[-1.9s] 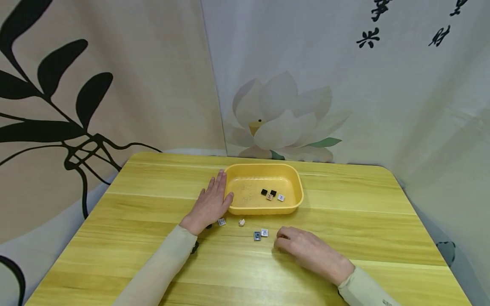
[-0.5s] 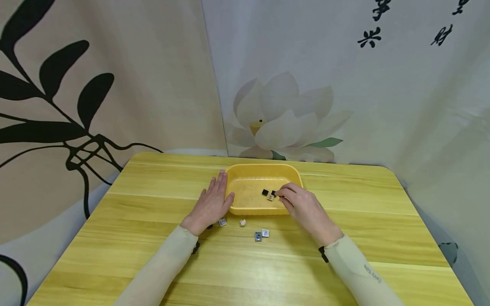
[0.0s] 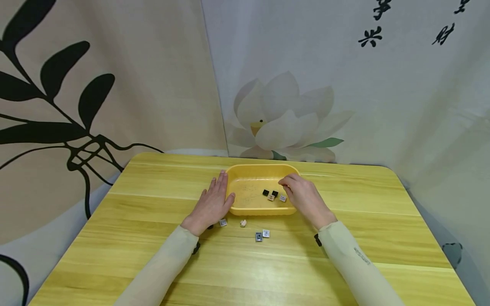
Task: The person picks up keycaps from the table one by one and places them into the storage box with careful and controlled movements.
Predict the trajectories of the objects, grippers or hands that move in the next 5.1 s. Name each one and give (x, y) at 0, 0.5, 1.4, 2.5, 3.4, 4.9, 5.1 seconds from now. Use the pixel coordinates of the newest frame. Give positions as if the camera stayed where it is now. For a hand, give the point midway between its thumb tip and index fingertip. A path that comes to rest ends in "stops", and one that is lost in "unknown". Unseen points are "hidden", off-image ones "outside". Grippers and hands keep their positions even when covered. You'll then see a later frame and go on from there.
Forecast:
right hand: (276, 186) (276, 185) (275, 191) (257, 212) (251, 244) (262, 244) (262, 243)

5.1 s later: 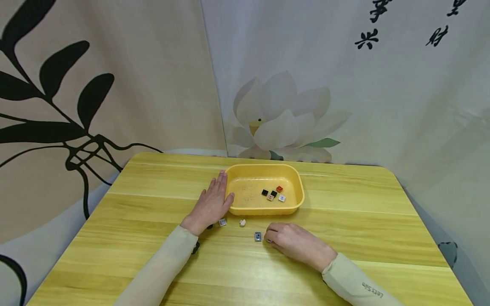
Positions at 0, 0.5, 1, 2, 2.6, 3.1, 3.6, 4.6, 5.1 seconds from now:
white keycap: hidden (267, 234) (270, 206) (276, 183) (275, 184) (272, 186) stops
right hand: (262, 241) (262, 235) (266, 211) (268, 185) (267, 185) (265, 186) (267, 184) (290, 182) (290, 182)

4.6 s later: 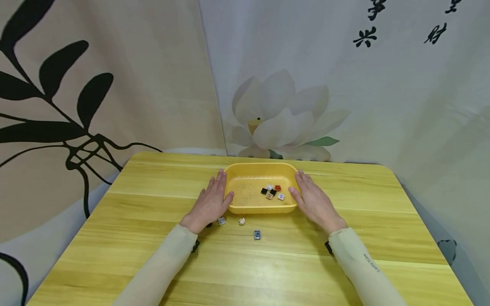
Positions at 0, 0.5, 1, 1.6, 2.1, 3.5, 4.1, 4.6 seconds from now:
black keycap: (209, 224) (209, 224) (209, 224) (209, 223) (208, 223) (228, 192) (246, 183) (250, 185)
left hand: (225, 182) (220, 179) (212, 188) (214, 206) (211, 219) (229, 193) (246, 186) (248, 187)

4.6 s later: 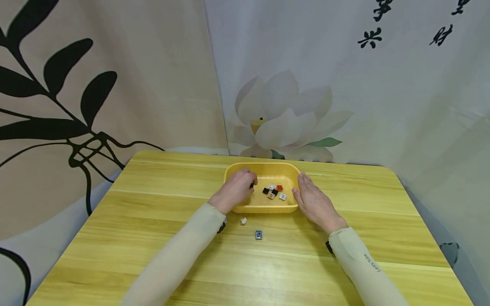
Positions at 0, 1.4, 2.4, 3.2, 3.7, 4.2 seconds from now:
left hand: (250, 187) (245, 182) (214, 200) (224, 221) (222, 229) (221, 230)

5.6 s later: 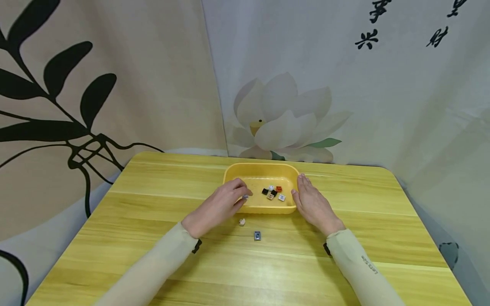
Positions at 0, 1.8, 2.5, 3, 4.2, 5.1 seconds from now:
white keycap: (246, 197) hidden (256, 187) stops
left hand: (244, 199) (254, 186) (250, 180) (248, 193) (250, 240) (237, 236)

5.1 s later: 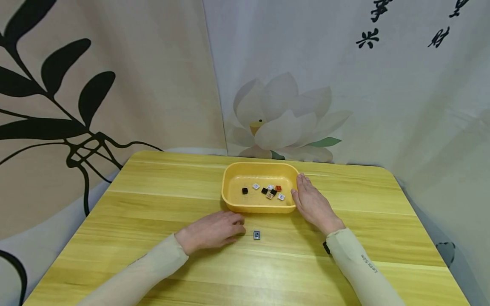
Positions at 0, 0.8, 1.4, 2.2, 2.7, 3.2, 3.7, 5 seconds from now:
pale pink keycap: hidden hidden (247, 204) hidden hidden hidden hidden (255, 193)
left hand: (237, 236) (233, 231) (243, 212) (256, 192) (254, 193) (258, 192) (270, 207) (259, 246)

